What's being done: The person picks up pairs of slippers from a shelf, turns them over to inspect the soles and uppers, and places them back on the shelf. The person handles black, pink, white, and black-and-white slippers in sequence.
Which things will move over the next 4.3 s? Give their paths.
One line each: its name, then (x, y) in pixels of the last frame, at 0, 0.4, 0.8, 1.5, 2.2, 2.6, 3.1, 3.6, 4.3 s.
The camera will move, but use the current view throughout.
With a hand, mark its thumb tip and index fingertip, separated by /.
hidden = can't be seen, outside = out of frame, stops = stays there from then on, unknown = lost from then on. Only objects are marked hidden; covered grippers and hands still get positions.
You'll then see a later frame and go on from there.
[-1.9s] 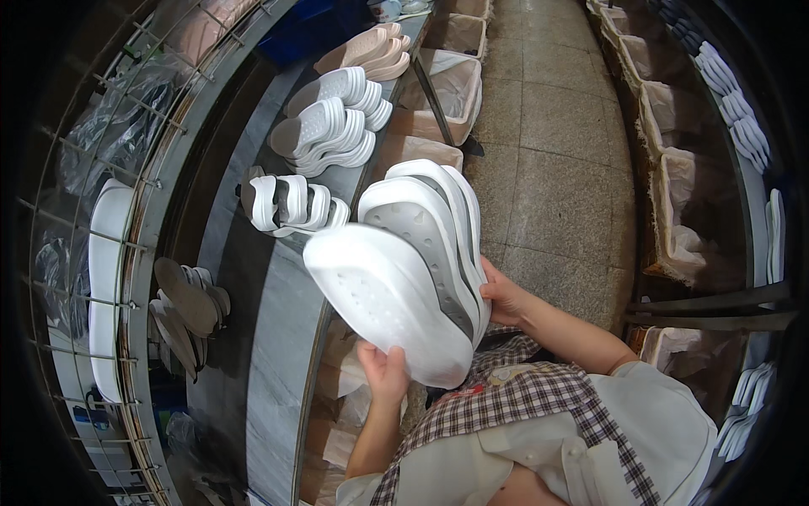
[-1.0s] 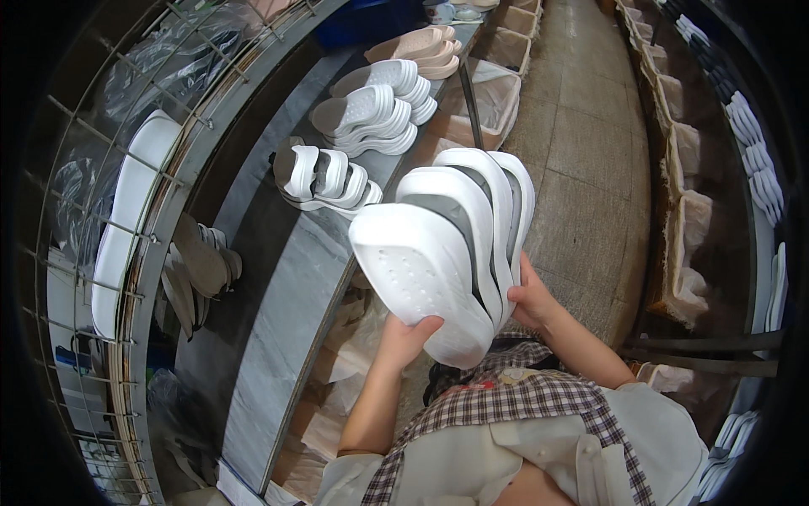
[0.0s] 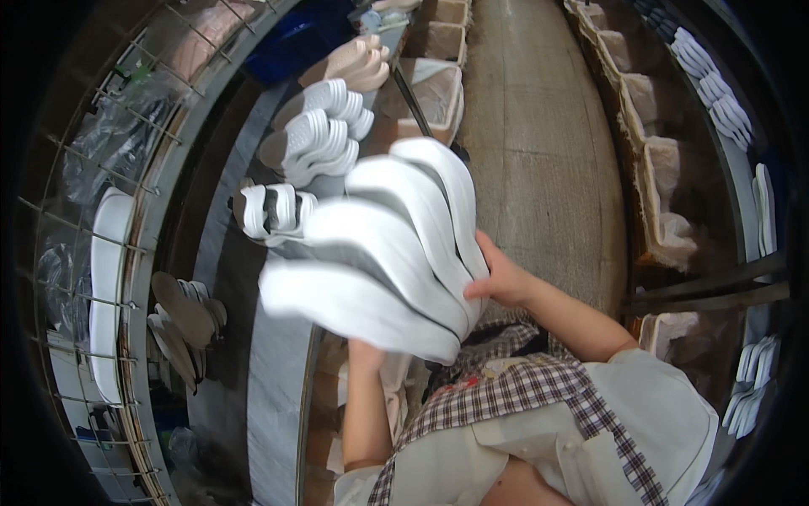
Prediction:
stack of black-and-white slipper soles: (389, 256) (427, 271) (442, 290) (448, 298) (458, 275) (459, 276) (458, 278) (458, 275) (451, 266)
left hand: (377, 310)/(370, 290) (387, 258)/(399, 257) (408, 267)/(432, 273) (416, 272)/(435, 281) (427, 254)/(446, 261) (421, 251)/(444, 262) (428, 254)/(444, 263) (423, 251)/(443, 261) (414, 241)/(440, 248)
right hand: (461, 293)/(455, 228) (471, 254)/(454, 256) (483, 266)/(463, 284) (489, 269)/(466, 290) (503, 254)/(476, 274) (502, 255)/(474, 275) (503, 255)/(475, 275) (502, 254)/(474, 274) (503, 240)/(474, 260)

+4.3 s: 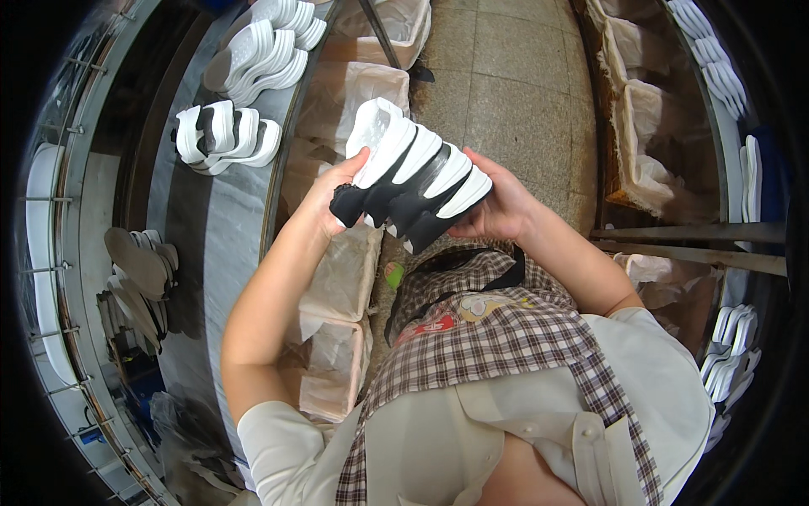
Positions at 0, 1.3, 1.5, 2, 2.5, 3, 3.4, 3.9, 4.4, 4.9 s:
stack of black-and-white slipper soles: (408, 176) (404, 155) (403, 156) (402, 156) (401, 160) (378, 107) (396, 146) (383, 174) (390, 167) (384, 158)
left hand: (365, 148)/(395, 156) (348, 126)/(378, 134) (348, 127)/(379, 135) (347, 127)/(380, 135) (354, 141)/(373, 143) (344, 155)/(350, 128) (354, 165)/(378, 151) (342, 164)/(382, 138) (346, 157)/(389, 129) (326, 164)/(366, 130)
right hand: (469, 148)/(434, 171) (473, 125)/(429, 151) (471, 125)/(429, 149) (470, 127)/(430, 151) (461, 131)/(427, 149) (444, 184)/(443, 115) (465, 164)/(470, 92) (453, 186)/(441, 146) (489, 174)/(446, 151) (491, 175)/(447, 147)

